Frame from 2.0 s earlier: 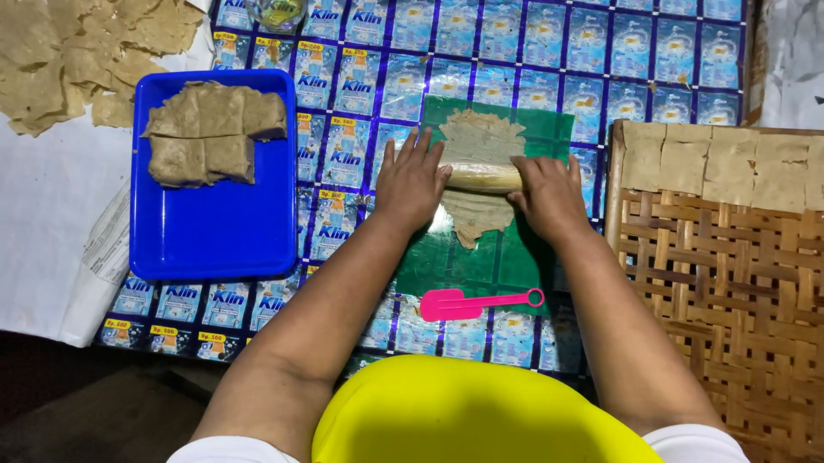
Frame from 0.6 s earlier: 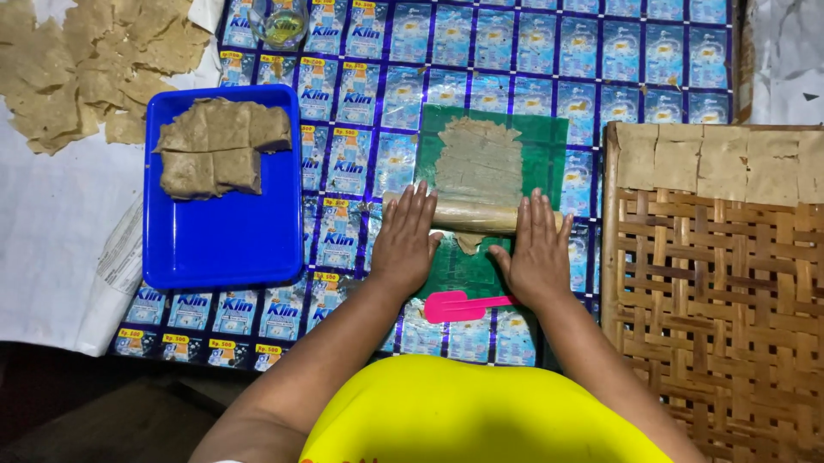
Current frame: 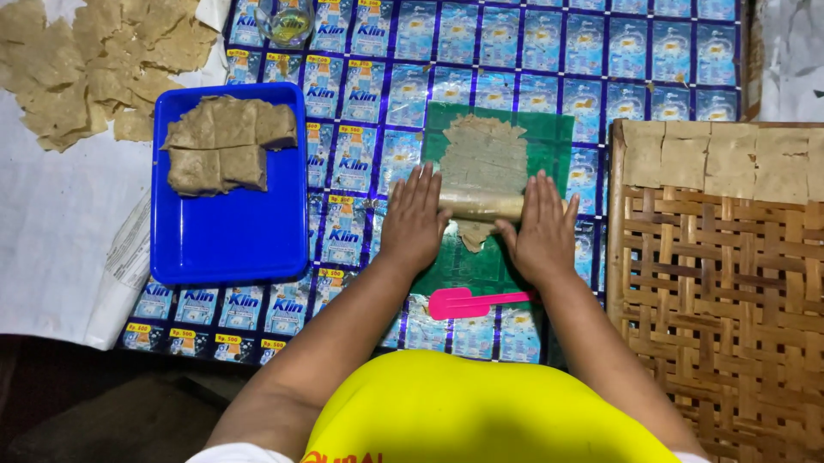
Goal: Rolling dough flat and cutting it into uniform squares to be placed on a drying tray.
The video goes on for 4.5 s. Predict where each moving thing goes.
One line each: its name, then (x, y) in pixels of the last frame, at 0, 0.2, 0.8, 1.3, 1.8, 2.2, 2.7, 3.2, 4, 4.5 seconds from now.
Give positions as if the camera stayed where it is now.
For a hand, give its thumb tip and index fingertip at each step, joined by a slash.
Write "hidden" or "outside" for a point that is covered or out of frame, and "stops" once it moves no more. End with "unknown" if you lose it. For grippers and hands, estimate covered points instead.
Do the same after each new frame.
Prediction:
wooden rolling pin: (479, 206) (478, 204) (480, 173) (474, 207) (470, 184) (481, 132) (475, 161) (466, 206) (484, 125) (484, 118)
thin rolled dough sheet: (483, 175) (483, 172) (484, 170) (480, 179) (478, 174) (478, 185) (475, 190) (477, 179) stops
left hand: (451, 211)/(437, 174) (453, 209)/(437, 173) (464, 141)/(444, 106) (447, 218)/(432, 177) (450, 176)/(432, 134) (448, 66)/(430, 22) (442, 124)/(431, 85) (434, 230)/(429, 189) (454, 76)/(436, 36) (445, 82)/(437, 30)
right hand: (497, 221)/(532, 181) (497, 220)/(531, 180) (510, 151)/(538, 124) (496, 218)/(531, 175) (497, 174)/(527, 137) (512, 62)/(543, 29) (501, 120)/(527, 84) (504, 223)/(514, 184) (520, 87)/(541, 55) (516, 70)/(546, 26)

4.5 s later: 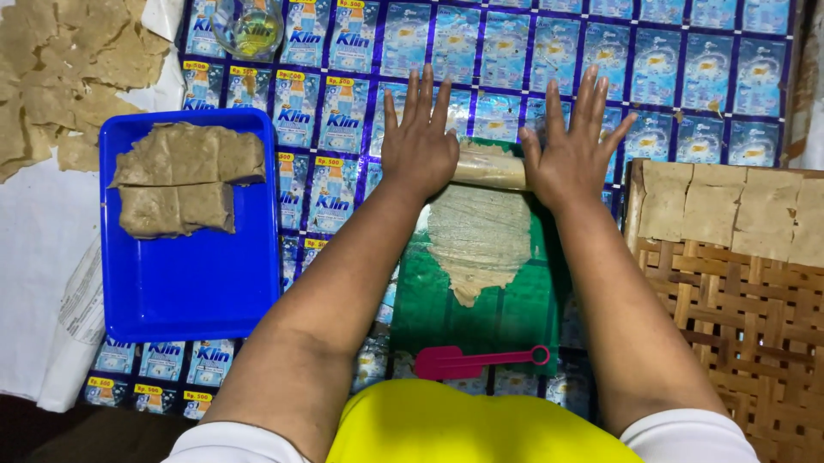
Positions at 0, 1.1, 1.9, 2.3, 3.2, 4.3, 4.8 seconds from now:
wooden rolling pin: (488, 171) (468, 239) (376, 180) (374, 179) (375, 178) (379, 182) (379, 186)
pink plastic spatula: (478, 360) (472, 364) (589, 226) (586, 181) (543, 174) (583, 222) (584, 262)
thin rolled dough sheet: (479, 221) (454, 249) stops
left hand: (449, 133)/(441, 80) (432, 265)/(426, 232) (360, 241)/(344, 215) (358, 234)/(342, 218) (359, 234)/(345, 220) (361, 239)/(348, 223) (362, 240)/(351, 227)
right hand: (523, 126)/(555, 81) (467, 374)/(473, 360) (577, 229)/(575, 221) (573, 185)/(575, 182) (530, 178)/(531, 177) (572, 226)/(573, 219) (573, 264)/(571, 261)

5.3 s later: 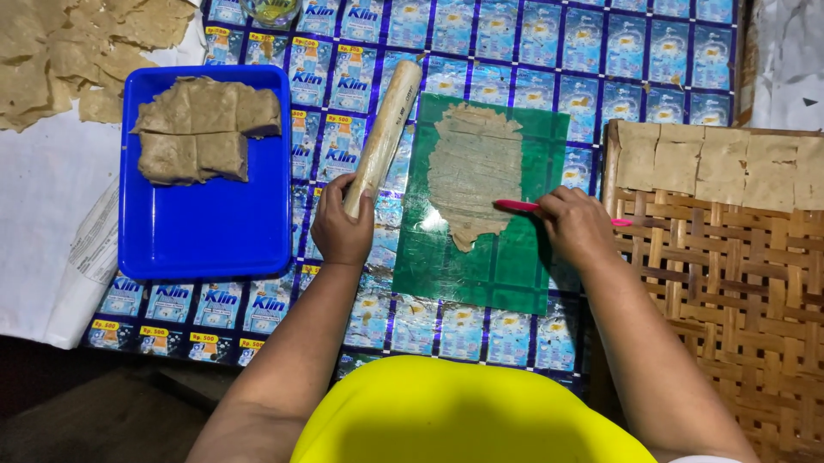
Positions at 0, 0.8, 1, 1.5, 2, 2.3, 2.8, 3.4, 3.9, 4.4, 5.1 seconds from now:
pink plastic spatula: (556, 212) (501, 204) (544, 214) (522, 248) (454, 261) (516, 263) (556, 227) (513, 246) (513, 229) (517, 204) (520, 194)
rounded dough scrap: hidden hidden hidden (479, 220) (426, 222) (441, 223) hidden hidden hidden hidden hidden
left hand: (365, 193)/(355, 177) (366, 194)/(355, 179) (367, 193)/(355, 178) (369, 190)/(357, 176) (376, 191)/(366, 170) (442, 223)/(451, 203) (451, 235)/(463, 216) (436, 228)/(446, 208) stops
right hand: (545, 217)/(544, 216) (490, 207)/(488, 205) (529, 212)/(544, 204) (508, 246)/(520, 256) (466, 285)/(451, 254) (524, 273)/(517, 268) (545, 231)/(557, 231) (509, 247)/(520, 246) (509, 228)/(518, 227) (513, 204)/(523, 202) (514, 196)/(523, 198)

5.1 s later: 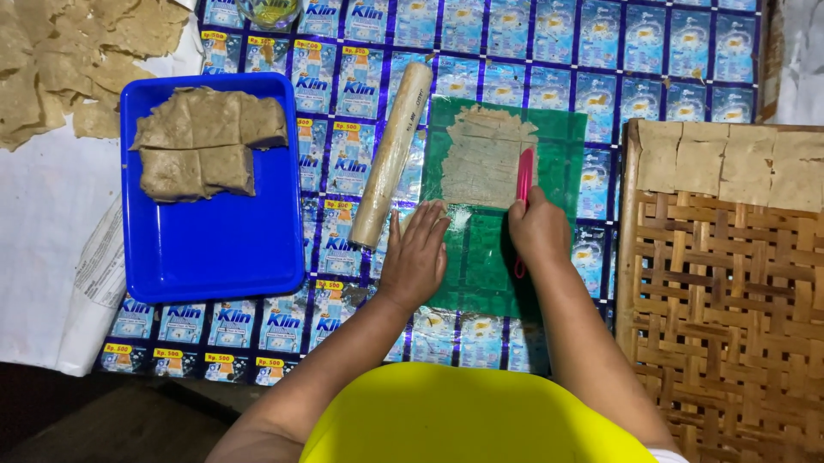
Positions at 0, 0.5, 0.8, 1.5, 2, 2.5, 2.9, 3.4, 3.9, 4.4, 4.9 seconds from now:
pink plastic spatula: (524, 203) (483, 238) (480, 238) (479, 219) (482, 192) (554, 202) (567, 247) (565, 162) (571, 106) (560, 94) (496, 111)
ragged dough strip: hidden hidden hidden hidden hidden hidden (525, 179) (519, 167) (518, 164) (527, 131) (477, 119)
right hand: (519, 205)/(527, 206) (478, 238)/(490, 235) (475, 236)/(488, 235) (476, 219)/(487, 216) (480, 189)/(491, 187) (553, 210)/(555, 192) (559, 252)/(549, 231) (551, 158)/(547, 146) (548, 130)/(572, 117) (541, 109)/(545, 101) (498, 126)/(498, 113)

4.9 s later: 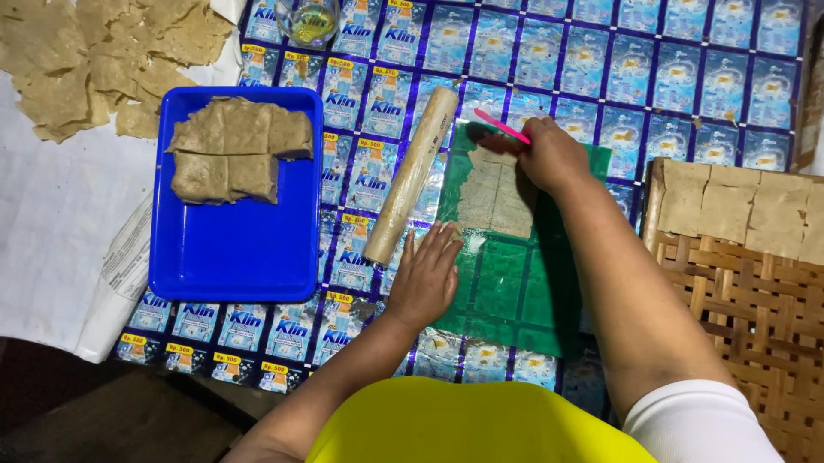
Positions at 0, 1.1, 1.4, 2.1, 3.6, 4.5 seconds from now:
pink plastic spatula: (524, 139) (515, 98) (551, 124) (521, 125) (552, 207) (588, 217)
ragged dough strip: (505, 145) (491, 128) (468, 121) stops
left hand: (454, 266)/(461, 242) (452, 266)/(460, 241) (451, 267)/(462, 243) (458, 268)/(459, 240) (477, 165)/(497, 175) (514, 133)/(523, 147)
right hand: (525, 154)/(526, 141) (493, 124)/(494, 117) (550, 132)/(550, 120) (517, 133)/(522, 132) (551, 213)/(556, 212) (588, 224)/(590, 211)

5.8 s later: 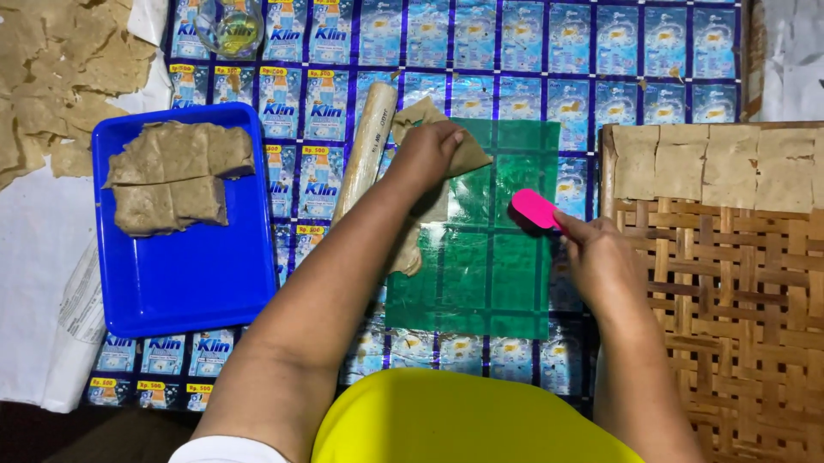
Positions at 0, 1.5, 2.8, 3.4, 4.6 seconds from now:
pink plastic spatula: (559, 225) (533, 221) (533, 227) (534, 217) (509, 195)
thin rolled dough sheet: (434, 199) (434, 199) (434, 199) (434, 199) (447, 163)
cut rectangular dough piece: (466, 153) (568, 228) (638, 221) (629, 230) (629, 230)
rounded dough scrap: (407, 255) (407, 255) (407, 255) (407, 255) (428, 219)
left hand: (464, 135)/(468, 133) (572, 200)/(567, 199) (633, 185)/(627, 183) (449, 231)/(455, 209) (424, 225)/(428, 213)
right hand: (568, 245)/(556, 225) (596, 243)/(599, 237) (641, 271)/(657, 251) (548, 242)/(538, 222) (522, 203)/(513, 203)

